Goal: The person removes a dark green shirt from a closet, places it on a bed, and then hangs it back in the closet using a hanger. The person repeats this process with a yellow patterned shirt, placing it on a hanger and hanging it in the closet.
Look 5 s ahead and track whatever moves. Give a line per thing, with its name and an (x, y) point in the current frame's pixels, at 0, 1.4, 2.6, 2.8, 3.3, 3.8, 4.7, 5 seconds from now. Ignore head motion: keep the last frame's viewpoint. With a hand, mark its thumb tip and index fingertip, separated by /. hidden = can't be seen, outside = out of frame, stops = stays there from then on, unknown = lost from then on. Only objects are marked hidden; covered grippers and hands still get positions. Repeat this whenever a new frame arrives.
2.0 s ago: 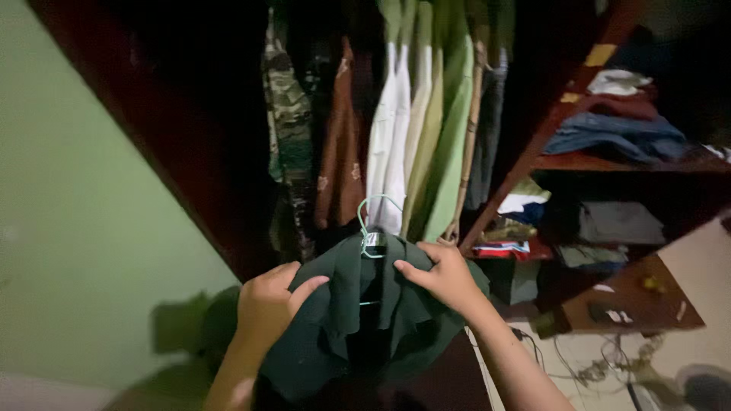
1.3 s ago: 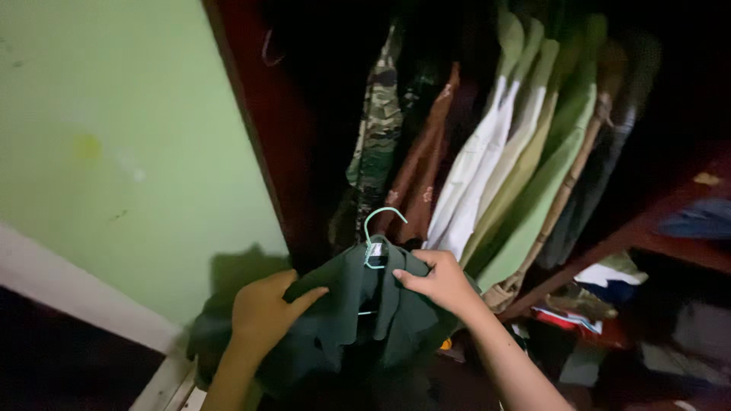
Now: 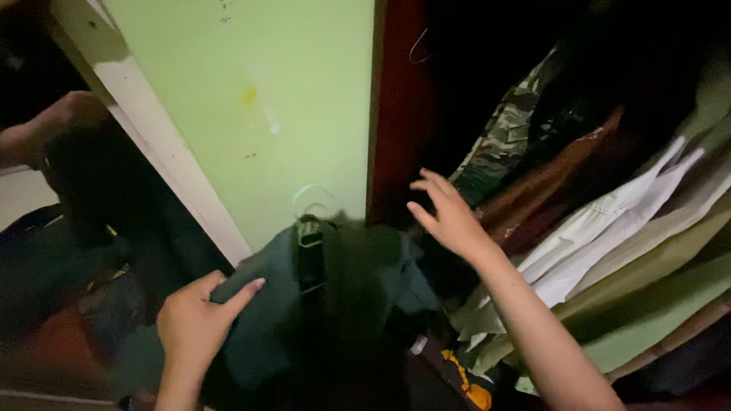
dark green shirt on a mint hanger: (299, 314) (385, 233) (422, 154) (428, 151) (429, 141) (426, 159) (439, 167) (445, 175)
left hand: (258, 281)/(230, 302) (361, 185)/(368, 179) (463, 55)/(469, 56) (486, 27)/(491, 32) outside (523, 30)/(510, 32) (528, 57)/(536, 22) (531, 65)/(522, 54)
right hand: (413, 207)/(416, 186) (477, 190)/(498, 156) (552, 109)/(572, 82) (551, 88)/(576, 46) (558, 87)/(580, 44) (561, 81)/(585, 37) (545, 79)/(583, 42) (556, 87)/(603, 48)

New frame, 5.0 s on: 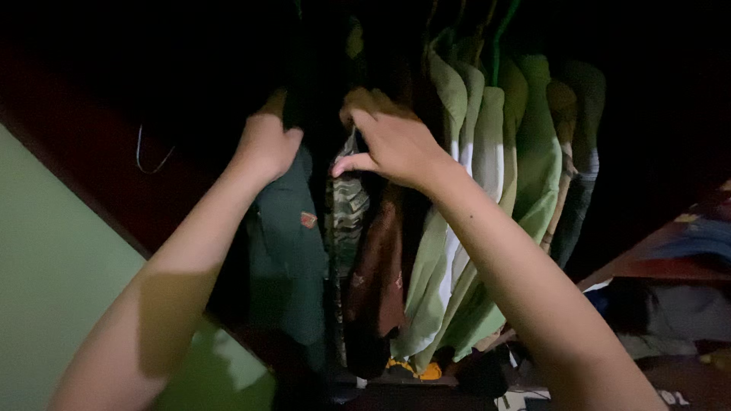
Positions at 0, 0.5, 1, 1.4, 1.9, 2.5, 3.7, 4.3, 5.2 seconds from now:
dark green shirt on a mint hanger: (288, 245) (300, 245) (286, 228) (286, 228) (286, 228) (286, 228) (286, 228) (286, 228) hidden
left hand: (295, 133)/(279, 122) (319, 132)/(298, 134) (317, 178)/(279, 112) (324, 204)/(291, 146) (353, 265)/(352, 239) (378, 323)/(375, 303) outside outside outside
right hand: (335, 175)/(351, 114) (343, 168)/(353, 113) (344, 184)/(354, 119) (353, 220)/(361, 161) (387, 273)/(386, 228) (437, 335)/(442, 294) outside outside outside

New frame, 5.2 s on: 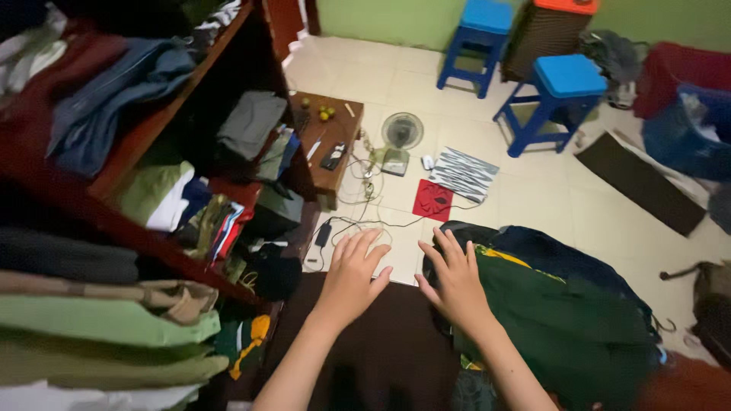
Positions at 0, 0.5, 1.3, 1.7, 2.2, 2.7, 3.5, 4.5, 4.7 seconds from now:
left hand: (390, 271)/(386, 249) (405, 279)/(407, 253) (452, 332)/(464, 303) (479, 361)/(497, 332) outside/(563, 388) outside outside (642, 383)/(677, 371) (641, 380)/(678, 369)
right hand: (418, 279)/(422, 243) (427, 295)/(437, 260) (464, 360)/(489, 328) (493, 391)/(528, 365) outside outside outside outside outside

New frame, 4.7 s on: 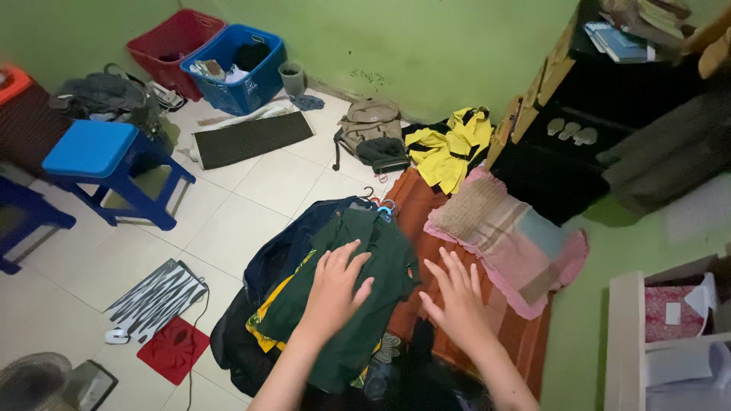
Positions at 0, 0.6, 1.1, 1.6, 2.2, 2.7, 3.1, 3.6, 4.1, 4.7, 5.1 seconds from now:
dark green shirt on a blue hanger: (348, 288) (348, 288) (348, 288) (348, 288) (348, 288) (348, 288) (348, 288) (348, 288) (348, 288) (349, 203) (347, 209)
left hand: (370, 281)/(366, 255) (363, 263)/(360, 239) (372, 241)/(368, 219) (377, 215)/(374, 194) (365, 197)/(362, 180) (363, 194)/(361, 180) (358, 191)/(356, 178) (352, 201)/(350, 191) (351, 203)/(349, 192) (334, 177)/(338, 158) (335, 182)/(332, 170)
right hand: (423, 297)/(428, 261) (409, 277)/(415, 243) (416, 252)/(422, 222) (407, 232)/(410, 205) (390, 212)/(393, 186) (397, 191)/(399, 171) (395, 190)/(398, 173) (386, 206)/(391, 193) (385, 213)/(390, 211) (381, 210)/(383, 200) (383, 211)/(385, 202)

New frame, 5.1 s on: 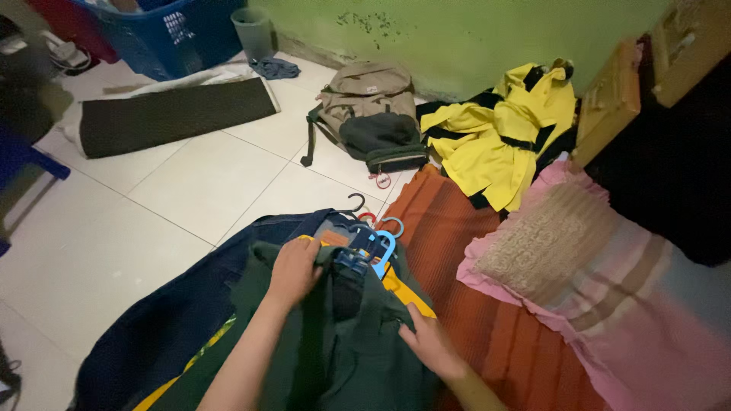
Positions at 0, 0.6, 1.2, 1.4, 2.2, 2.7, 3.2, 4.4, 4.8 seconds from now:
dark green shirt on a blue hanger: (326, 340) (311, 363) outside outside outside hidden hidden hidden hidden
left hand: (320, 267)/(318, 246) (291, 285)/(284, 257) outside/(193, 387) outside/(186, 401) outside unknown
right hand: (401, 326)/(408, 306) (409, 339)/(415, 311) outside outside outside unknown

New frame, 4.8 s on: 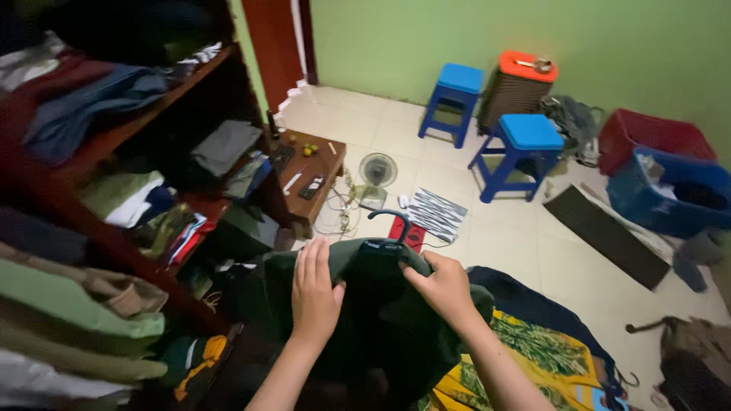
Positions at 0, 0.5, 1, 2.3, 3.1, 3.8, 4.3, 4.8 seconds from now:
dark green shirt on a blue hanger: (375, 325) (307, 336) (279, 329) (247, 308) (185, 336) (190, 337) (189, 345) (203, 343)
left hand: (341, 283)/(325, 239) (258, 302)/(242, 266) (206, 317)/(179, 292) (133, 290)/(117, 277) (76, 312)/(66, 293) (103, 320)/(107, 305) (66, 302)/(95, 294) (154, 298)/(154, 300)
right hand: (404, 267)/(418, 269) (334, 272)/(350, 269) (294, 270)/(311, 264) (273, 225)/(278, 215) (238, 247)/(255, 231) (198, 257)/(230, 251) (183, 276)/(202, 267) (194, 290)/(209, 278)

